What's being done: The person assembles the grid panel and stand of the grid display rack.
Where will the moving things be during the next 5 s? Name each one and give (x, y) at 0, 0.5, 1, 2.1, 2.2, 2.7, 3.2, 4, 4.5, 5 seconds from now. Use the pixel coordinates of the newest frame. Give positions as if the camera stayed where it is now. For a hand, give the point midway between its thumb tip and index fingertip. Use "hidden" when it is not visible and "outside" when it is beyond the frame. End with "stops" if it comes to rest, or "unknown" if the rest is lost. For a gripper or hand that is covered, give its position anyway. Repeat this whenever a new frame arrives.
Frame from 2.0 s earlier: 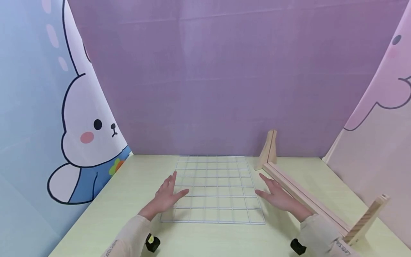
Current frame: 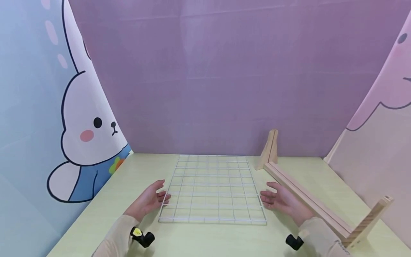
white wire grid panel: (213, 182) (212, 181) (214, 181) (214, 176) (214, 176) (215, 171) (215, 165) (214, 160) stops
left hand: (162, 184) (164, 188) (171, 189) (168, 188) (168, 187) (168, 184) (167, 180) stops
right hand: (265, 184) (263, 187) (255, 193) (255, 195) (255, 194) (254, 192) stops

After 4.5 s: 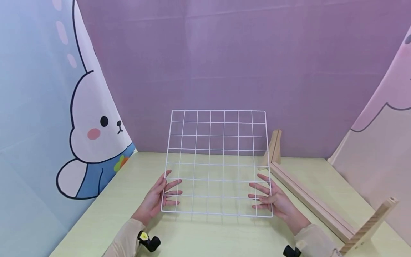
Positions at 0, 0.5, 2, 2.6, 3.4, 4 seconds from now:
left hand: (167, 175) (168, 177) (194, 163) (206, 163) (206, 161) (206, 158)

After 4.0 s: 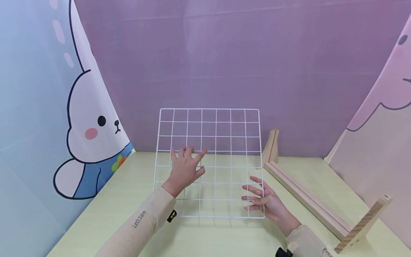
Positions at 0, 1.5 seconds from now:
right hand: (250, 190) (297, 170)

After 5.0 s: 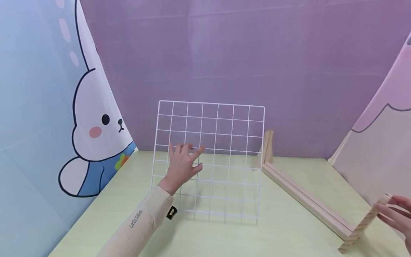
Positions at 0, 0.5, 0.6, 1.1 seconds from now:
wooden rack stand: (304, 198) (293, 197) (292, 198) (280, 196)
right hand: (385, 203) (379, 197) (377, 196) (360, 192)

